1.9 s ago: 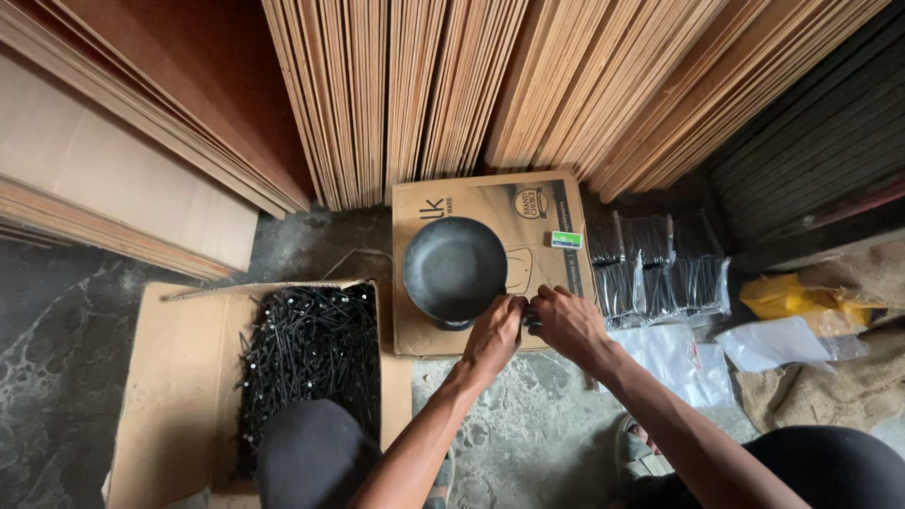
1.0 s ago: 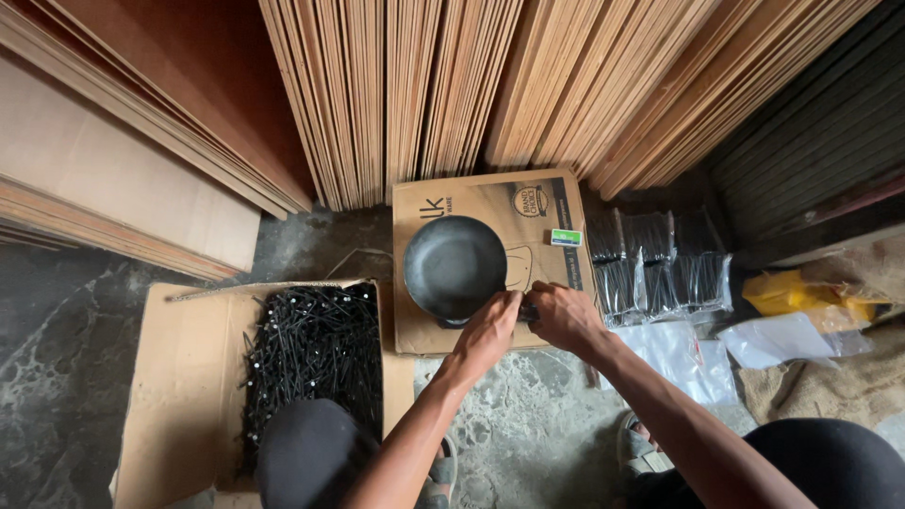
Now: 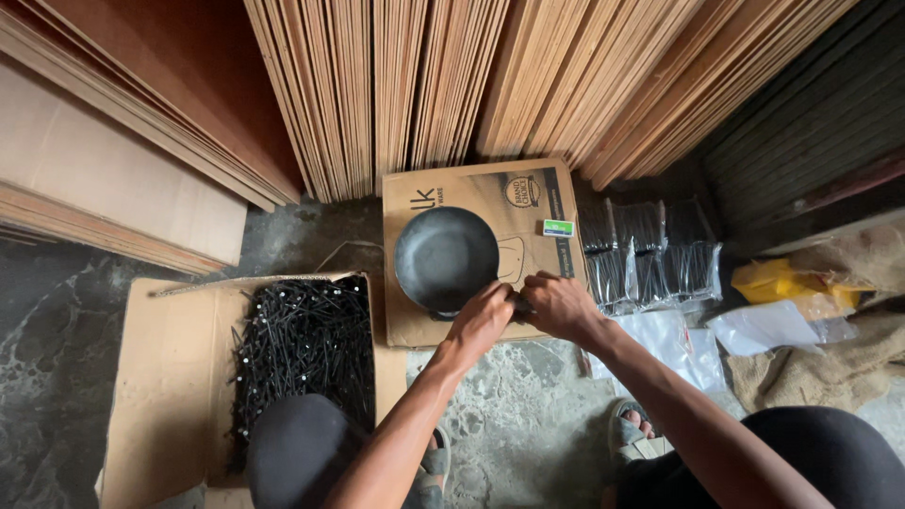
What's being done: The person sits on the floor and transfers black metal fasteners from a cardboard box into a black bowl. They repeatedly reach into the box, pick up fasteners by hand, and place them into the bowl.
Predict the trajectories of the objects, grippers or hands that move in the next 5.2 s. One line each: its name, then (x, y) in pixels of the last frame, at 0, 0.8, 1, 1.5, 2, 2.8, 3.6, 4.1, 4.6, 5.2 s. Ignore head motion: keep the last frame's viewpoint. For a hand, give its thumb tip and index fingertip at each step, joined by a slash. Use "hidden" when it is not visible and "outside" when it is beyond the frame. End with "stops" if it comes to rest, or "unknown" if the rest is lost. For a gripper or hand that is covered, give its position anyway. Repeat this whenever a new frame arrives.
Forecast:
blue and metal stapler: (519, 301) (562, 286) (565, 288) (580, 288) (578, 286) (551, 296) (546, 299) stops
clear plastic packet of black nails: (516, 314) (540, 308) (543, 308) (555, 309) (557, 307) (537, 308) stops
left hand: (509, 309)/(514, 306) (513, 305)/(522, 297) (519, 300)/(525, 296) (527, 298)/(534, 297) (530, 294)/(539, 292) (535, 297)/(538, 295) (519, 299)/(531, 294) (525, 303)/(533, 295) (531, 316)/(533, 301) (524, 300)/(534, 294)
right hand: (522, 316)/(531, 304) (554, 315)/(559, 287) (554, 314)/(563, 287) (568, 314)/(575, 286) (565, 307)/(573, 283) (547, 317)/(553, 293) (543, 315)/(552, 303) stops

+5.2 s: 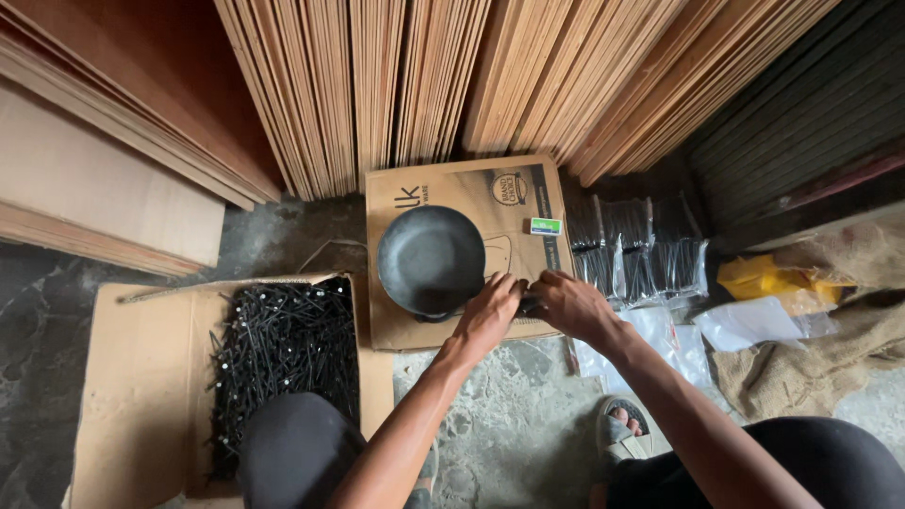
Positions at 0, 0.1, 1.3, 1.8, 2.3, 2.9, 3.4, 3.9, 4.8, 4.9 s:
blue and metal stapler: (530, 301) (537, 297) (568, 284) (564, 294) (555, 304) (551, 305) (550, 306) (579, 274) (554, 277) (554, 277)
clear plastic packet of black nails: (523, 311) (527, 310) (551, 303) (547, 306) (543, 312) (540, 312) (543, 314) (552, 304) (539, 315) (548, 319)
left hand: (511, 301)/(520, 294) (508, 297)/(520, 290) (536, 301)/(545, 296) (538, 299)/(544, 300) (540, 310)/(544, 296) (537, 315)/(542, 291) (543, 315)/(540, 304) (535, 303)/(530, 305) (529, 309)/(531, 312) (543, 308)/(544, 304)
right hand: (528, 312)/(534, 303) (531, 321)/(539, 293) (554, 300)/(560, 279) (559, 311)/(561, 289) (548, 321)/(557, 300) (553, 316)/(559, 305) (549, 310)/(556, 305) (575, 290)/(587, 273) (539, 327)/(541, 315) (548, 338)/(554, 327)

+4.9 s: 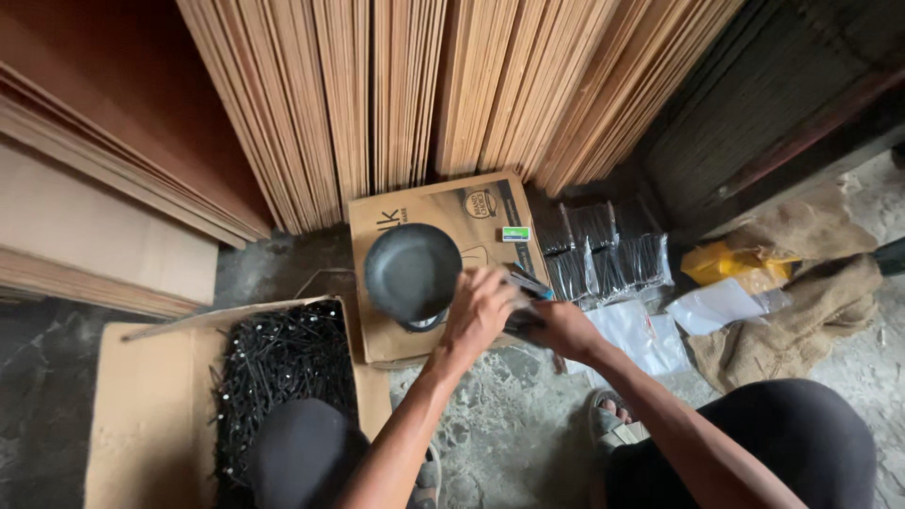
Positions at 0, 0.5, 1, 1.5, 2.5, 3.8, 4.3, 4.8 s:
clear plastic packet of black nails: (520, 314) (608, 390) (652, 353) (609, 245) (594, 251) (572, 291) stops
left hand: (513, 304)/(514, 299) (571, 385)/(600, 374) (615, 357)/(634, 346) (595, 269)/(595, 253) (579, 264)/(574, 253) (443, 416)/(437, 395) (433, 424)/(424, 401) (384, 445)/(378, 436)
right hand: (525, 334)/(530, 325) (613, 383)/(609, 366) (648, 371)/(651, 348) (598, 266)/(598, 252) (590, 263)/(599, 257) (559, 399)/(554, 386) (497, 406)/(486, 385) (448, 399)/(443, 393)

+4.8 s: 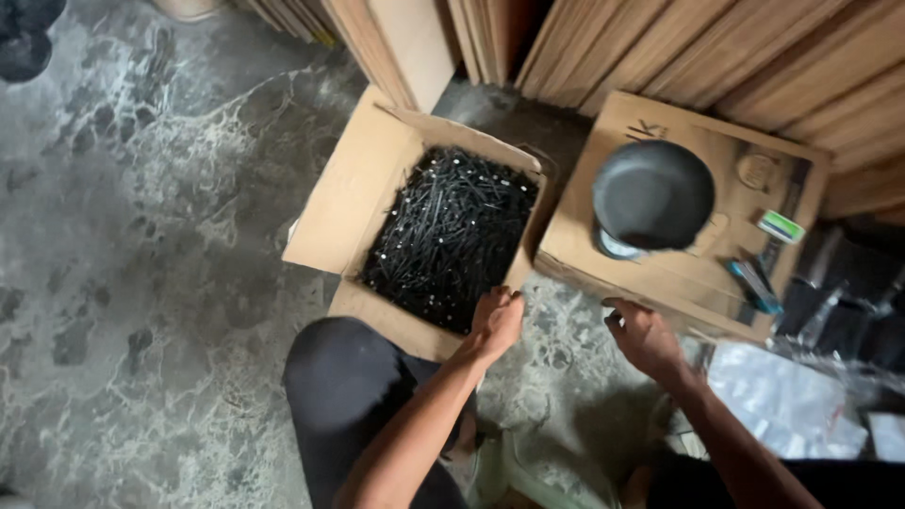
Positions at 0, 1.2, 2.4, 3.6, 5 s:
small bunch of black nails: hidden hidden (518, 282) (536, 257) (632, 197)
left hand: (517, 315)/(515, 305) (443, 240)/(443, 238) (451, 252)/(451, 248) (483, 253)/(478, 238) (476, 220)/(477, 223)
right hand: (609, 317)/(607, 309) (495, 279)/(491, 270) (515, 278)/(508, 277) (530, 259)/(532, 261) (562, 257)/(542, 224)

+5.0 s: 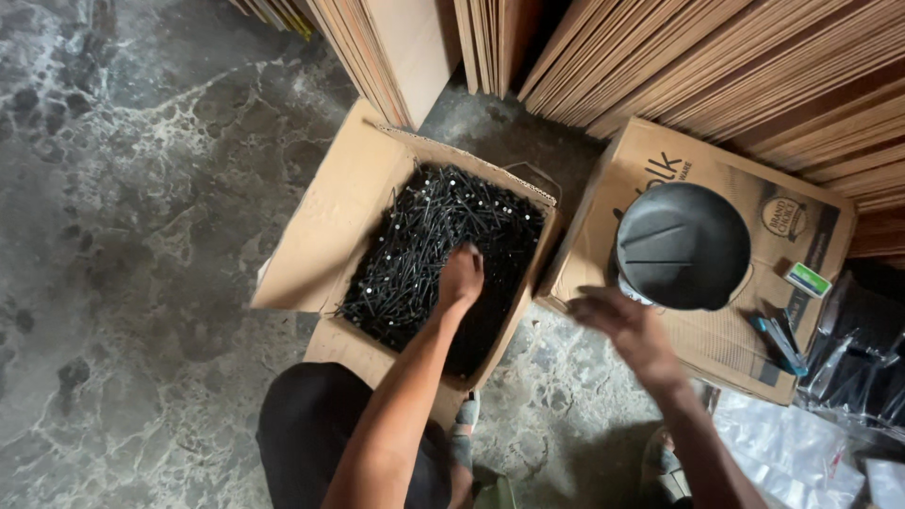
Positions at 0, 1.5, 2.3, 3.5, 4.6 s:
small bunch of black nails: hidden (563, 295) (650, 267) stops
left hand: (477, 256)/(478, 258) (560, 335)/(563, 320) (489, 291)/(490, 289) (508, 252)/(512, 244) (567, 331)/(572, 318)
right hand: (594, 329)/(570, 287) (568, 304)/(553, 297) (644, 278)/(656, 261) (558, 340)/(551, 327) (585, 314)/(569, 307)

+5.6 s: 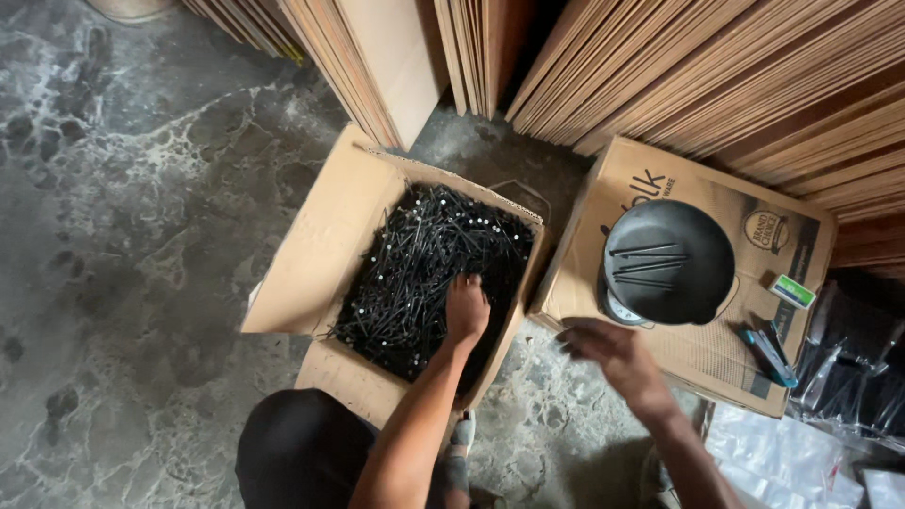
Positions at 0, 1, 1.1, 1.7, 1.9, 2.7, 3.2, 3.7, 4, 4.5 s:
small bunch of black nails: hidden hidden (478, 280) (586, 338) (643, 321) (657, 265) stops
left hand: (478, 292)/(478, 285) (482, 306)/(478, 304) (477, 310)/(476, 309) (583, 348)/(584, 348) (523, 312)/(530, 304) (470, 305)/(466, 303) (469, 308)/(474, 312) (473, 322)/(477, 325) (468, 327)/(472, 323) (465, 313)/(470, 315)
right hand: (572, 343)/(561, 323) (550, 361)/(537, 351) (549, 359)/(538, 349) (602, 330)/(593, 321) (649, 318)/(645, 307) (556, 345)/(546, 327) (552, 357)/(540, 340) (552, 358)/(542, 346) stops

